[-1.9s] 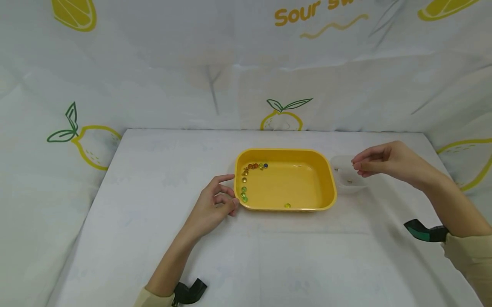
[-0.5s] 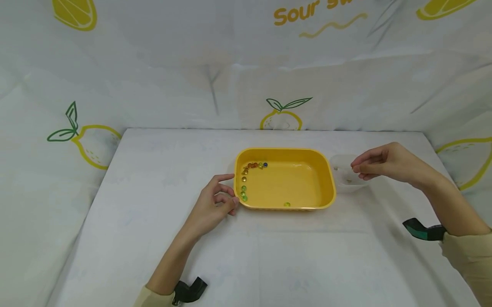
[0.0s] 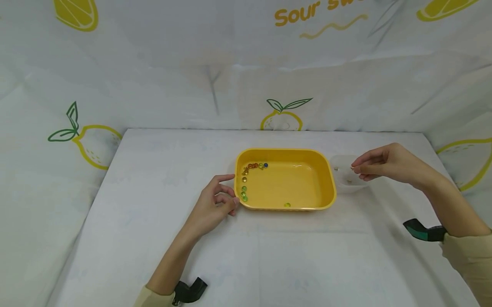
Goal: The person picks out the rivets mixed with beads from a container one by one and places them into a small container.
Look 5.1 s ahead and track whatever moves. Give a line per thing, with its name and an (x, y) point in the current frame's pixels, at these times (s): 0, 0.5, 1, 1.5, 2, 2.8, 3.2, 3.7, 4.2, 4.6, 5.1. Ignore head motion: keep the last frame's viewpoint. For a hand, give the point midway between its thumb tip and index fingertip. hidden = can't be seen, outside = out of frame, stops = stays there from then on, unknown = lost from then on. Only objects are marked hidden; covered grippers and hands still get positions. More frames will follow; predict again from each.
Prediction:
small metal rivet: (353, 168) (338, 177) (338, 177) (338, 177) (338, 177) (338, 177) (338, 177) (338, 177) (338, 177) (338, 177) hidden
right hand: (363, 169) (363, 168) (361, 167) (354, 161) (337, 159) (313, 158) (303, 157) (296, 157) (285, 159) (278, 163) (271, 167)

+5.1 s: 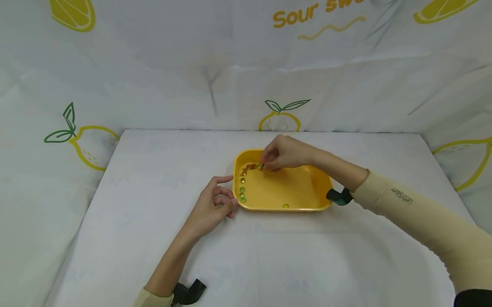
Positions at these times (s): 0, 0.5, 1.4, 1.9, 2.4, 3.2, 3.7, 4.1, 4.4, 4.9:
right hand: (270, 168) (266, 169) (265, 173) (267, 175) (270, 174) (272, 177) (272, 176) (271, 178) stops

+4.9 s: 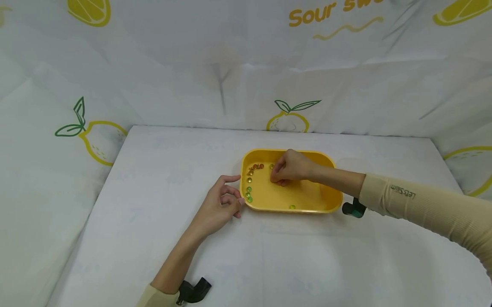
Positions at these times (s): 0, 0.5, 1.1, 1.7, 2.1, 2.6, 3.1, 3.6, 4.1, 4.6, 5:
small metal rivet: hidden hidden hidden (274, 169) (283, 166) (302, 165) (332, 162) (349, 163) (353, 169) (357, 171) (359, 171)
right hand: (278, 180) (280, 183) (278, 177) (281, 170) (289, 168) (310, 166) (340, 163) (360, 165) (363, 171) (365, 174) (367, 174)

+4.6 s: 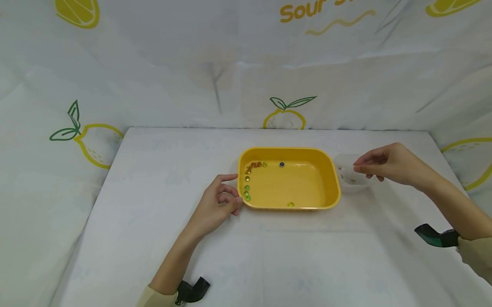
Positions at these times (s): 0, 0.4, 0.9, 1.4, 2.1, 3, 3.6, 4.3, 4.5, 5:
small metal rivet: (354, 167) (356, 167) (350, 180) (350, 180) (350, 180) hidden hidden hidden hidden hidden
right hand: (362, 170) (364, 170) (361, 167) (348, 159) (310, 157) (278, 159) (270, 160) (261, 165) stops

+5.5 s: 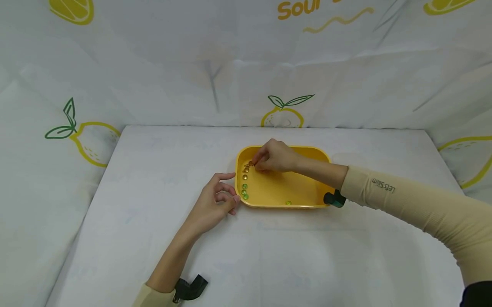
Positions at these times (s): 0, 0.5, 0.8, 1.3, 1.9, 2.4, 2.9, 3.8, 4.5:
small bronze rivet: hidden hidden hidden hidden hidden hidden (252, 173) (262, 160) (278, 154)
right hand: (261, 167) (261, 167) (261, 170) (259, 173) (258, 175) (258, 175) (260, 175) (270, 160) (286, 155)

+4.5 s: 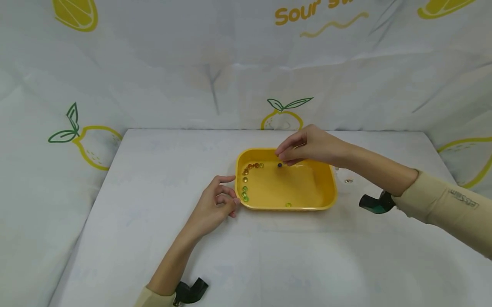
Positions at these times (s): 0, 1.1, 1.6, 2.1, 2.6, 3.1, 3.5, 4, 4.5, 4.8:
small bronze rivet: (278, 156) (314, 154) (331, 155) (343, 161) (349, 164) (350, 166) (351, 166) stops
right hand: (286, 157) (323, 155) (340, 156) (355, 162) (361, 166) (362, 168) (361, 167) (359, 169) stops

